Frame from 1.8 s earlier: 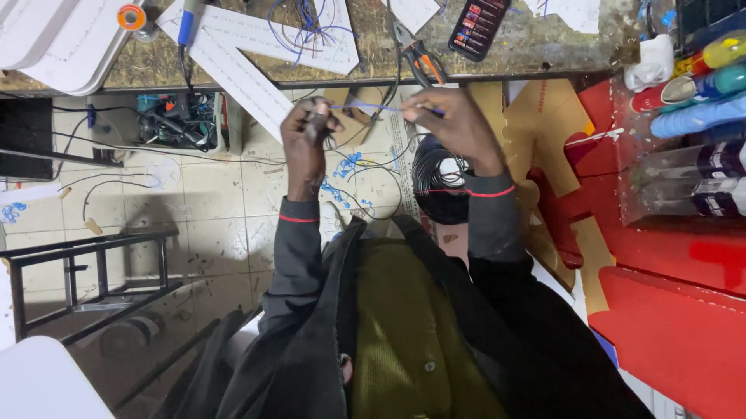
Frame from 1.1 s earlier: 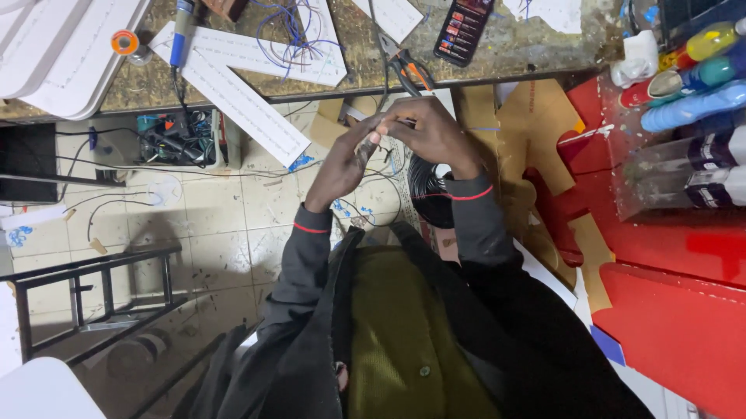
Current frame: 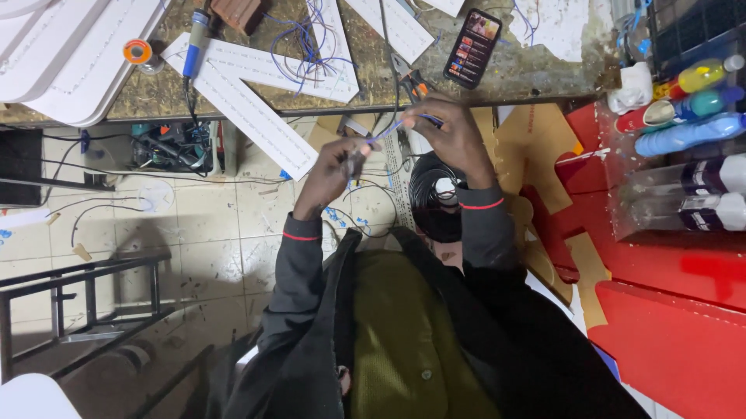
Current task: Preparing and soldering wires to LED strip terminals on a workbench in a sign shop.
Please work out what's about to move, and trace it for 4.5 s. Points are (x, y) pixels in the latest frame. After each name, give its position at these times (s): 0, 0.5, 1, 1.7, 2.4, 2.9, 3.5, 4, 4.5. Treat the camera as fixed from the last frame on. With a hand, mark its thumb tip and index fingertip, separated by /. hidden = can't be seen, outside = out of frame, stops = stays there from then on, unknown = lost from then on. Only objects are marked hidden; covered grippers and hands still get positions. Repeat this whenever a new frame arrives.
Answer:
orange and black pliers: (411, 80) (411, 80) (411, 80) (411, 80) (413, 85) (414, 88) (426, 93) (358, 82) (326, 75)
length of thin blue wire: (387, 130) (380, 116) (376, 117) (356, 98) (333, 73) (289, 76) (298, 64) (318, 33) (306, 38)
left hand: (373, 148)/(377, 160) (340, 138)/(350, 149) (331, 142)/(340, 150) (297, 137)/(319, 149) (268, 97)/(292, 121) (278, 103)/(290, 106) (297, 86)/(308, 89) (319, 44)/(334, 47) (315, 45)/(323, 58)
right hand: (402, 118)/(400, 115) (423, 106)/(413, 96) (421, 91)/(420, 80) (401, 59)/(405, 64) (385, 41)/(389, 37) (394, 98)/(411, 70) (427, 80)/(434, 71) (358, 82)/(347, 59) (334, 82)/(325, 44)

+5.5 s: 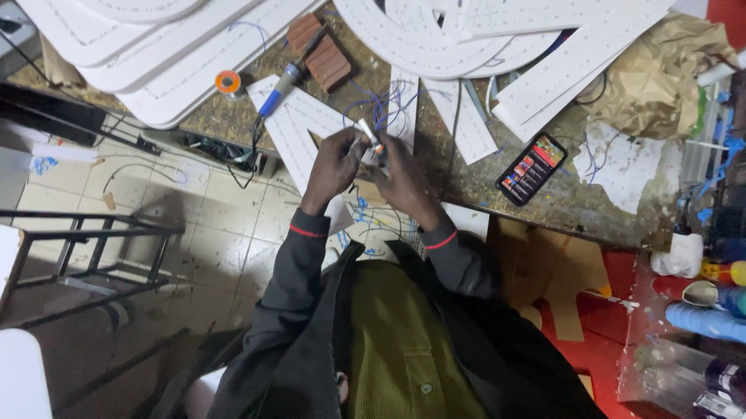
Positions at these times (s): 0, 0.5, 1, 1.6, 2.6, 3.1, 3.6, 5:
orange and black pliers: (373, 140) (383, 143) (387, 134) (397, 149) (398, 174) (425, 165) (424, 158) (465, 170)
length of thin blue wire: (360, 130) (367, 133) (376, 132) (384, 130) (382, 127) (389, 132) (406, 157) (402, 186)
left hand: (369, 135)/(373, 146) (370, 139)/(377, 146) (364, 140)/(376, 149) (379, 125)/(385, 131) (384, 138)/(389, 141) (385, 141)/(382, 144) (418, 174)/(420, 175) (367, 205)/(371, 211)
right hand: (369, 169)/(375, 131) (378, 158)/(372, 137) (396, 147)/(389, 129) (417, 154)/(401, 139) (419, 178)/(406, 174) (429, 177)/(427, 158) (411, 173)/(421, 151) (441, 167)/(455, 156)

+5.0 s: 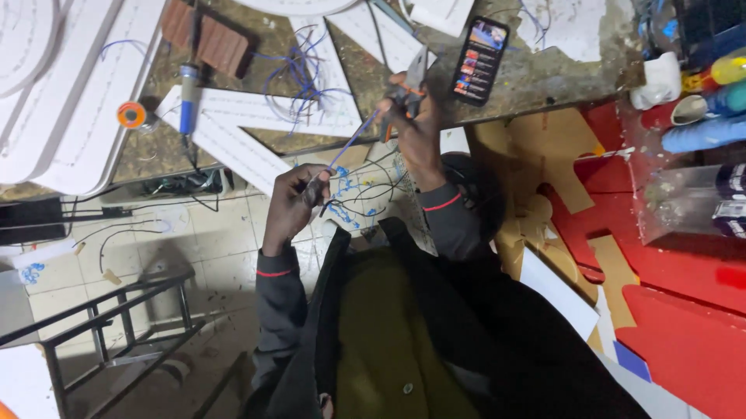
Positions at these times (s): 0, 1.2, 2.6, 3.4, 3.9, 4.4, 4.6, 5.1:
orange and black pliers: (408, 93) (446, 55) (327, 109) (316, 95) (303, 88) (294, 68) (303, 58) (331, 87)
length of thin blue wire: (353, 140) (377, 118) (304, 81) (288, 73) (282, 72) (270, 71) hidden hidden
thin black wire: (361, 200) (364, 206) (332, 167) (316, 164) (318, 170) (315, 153) (324, 161) (331, 165)
left hand: (326, 174)/(336, 178) (332, 172)/(354, 178) (311, 103)/(310, 75) (308, 89)/(301, 95) (289, 86)/(296, 97) (258, 96)/(268, 100) (271, 112)/(281, 114) (281, 126)/(291, 125)
right hand: (382, 101)/(391, 83) (417, 62)/(427, 40) (325, 126)/(314, 95) (314, 123)/(307, 82) (310, 105)/(299, 90) (313, 81)/(293, 60) (333, 68)/(307, 50) (346, 95)/(334, 87)

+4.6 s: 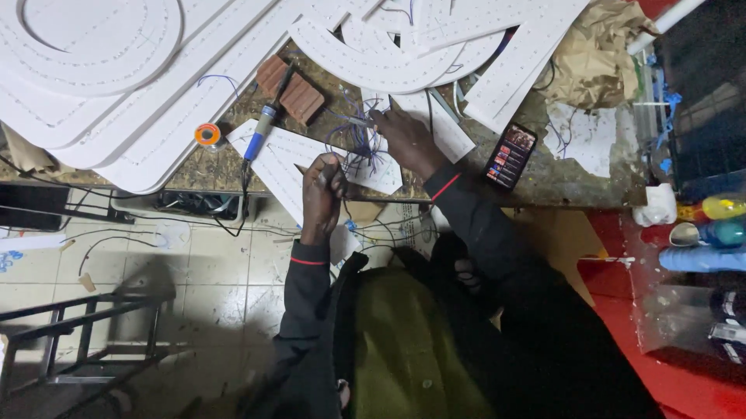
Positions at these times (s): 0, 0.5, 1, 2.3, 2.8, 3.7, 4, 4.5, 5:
orange and black pliers: (367, 122) (386, 150) (403, 210) (628, 330) (486, 219) (412, 167) (416, 149) (390, 142) (394, 154)
tangle of blue wire pieces: (359, 144) (359, 144) (359, 144) (359, 144) (359, 144) (347, 122) (359, 125) (364, 117) (364, 117)
thin black wire: (347, 212) (352, 219) (380, 242) hidden (445, 219) (361, 147) (373, 140) (372, 147) (380, 156)
left hand: (336, 159)/(344, 162) (340, 172)/(348, 173) (373, 175)/(379, 176) (517, 276)/(526, 268) (422, 206)/(434, 197) (323, 104)/(337, 98) (333, 108)/(339, 101) (369, 124)/(370, 132) (382, 144)/(383, 140)
right hand: (390, 135)/(373, 117) (398, 160)/(388, 151) (386, 221)/(387, 202) (620, 305)/(631, 323) (474, 222)/(477, 200) (400, 169)/(404, 151) (402, 160)/(403, 137) (375, 153)/(375, 132) (380, 156)/(385, 135)

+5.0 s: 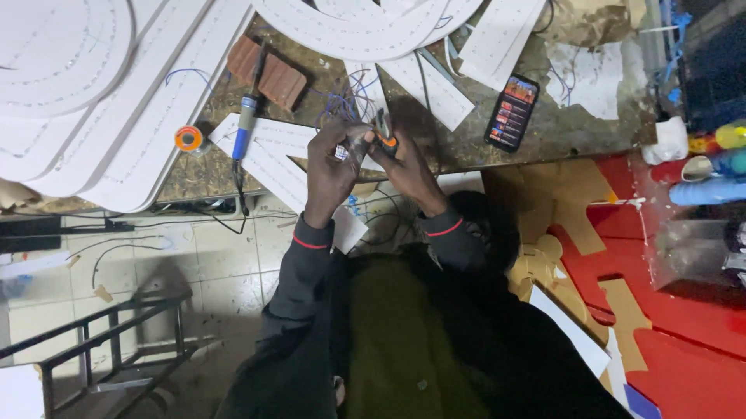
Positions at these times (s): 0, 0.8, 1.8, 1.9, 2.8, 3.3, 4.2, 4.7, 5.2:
orange and black pliers: (386, 135) (377, 144) (379, 127) (370, 128) (354, 172) (365, 157) (357, 107) (384, 103) (361, 133)
thin black wire: (372, 142) (362, 153) (365, 126) (359, 127) (326, 129) (328, 131) (335, 123) (351, 125) (348, 121)
left hand: (373, 131)/(374, 128) (362, 153)/(371, 144) (364, 128)/(349, 141) (362, 128)/(355, 135) (275, 96)/(290, 109) (281, 106)/(298, 116) (331, 115)/(336, 133) (328, 113)/(322, 119) (343, 102)/(344, 108)
right hand: (372, 140)/(373, 115) (358, 147)/(371, 121) (365, 131)/(371, 112) (356, 134)/(360, 119) (347, 152)/(352, 154) (367, 133)/(353, 118) (343, 127)/(342, 95) (368, 123)/(371, 105) (343, 146)/(338, 114)

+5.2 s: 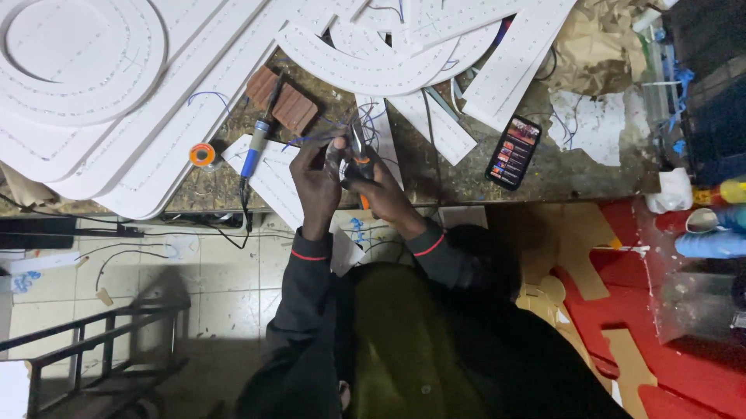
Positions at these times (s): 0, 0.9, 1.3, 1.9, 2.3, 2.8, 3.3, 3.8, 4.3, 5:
orange and black pliers: (360, 163) (340, 161) (399, 177) (455, 170) (419, 165) (430, 178) (406, 175) (399, 180) (392, 167) (388, 169)
thin black wire: (347, 151) (324, 158) (377, 159) (427, 153) (383, 155) (404, 157) (341, 151) (377, 170) (381, 161) (376, 171)
left hand: (342, 135)/(344, 139) (299, 124)/(314, 138) (354, 119)/(367, 142) (399, 145)/(404, 128) (355, 145)/(354, 142) (377, 158)/(386, 150) (275, 111)/(275, 113) (375, 151)/(368, 150) (388, 154)/(385, 154) (380, 165)/(388, 160)
right hand: (342, 174)/(339, 144) (328, 175)/(334, 151) (385, 173)/(393, 168) (447, 160)/(446, 153) (404, 178)/(409, 147) (418, 177)/(419, 166) (396, 176)/(393, 161) (386, 180)/(383, 169) (380, 168)/(383, 154) (381, 154)/(387, 142)

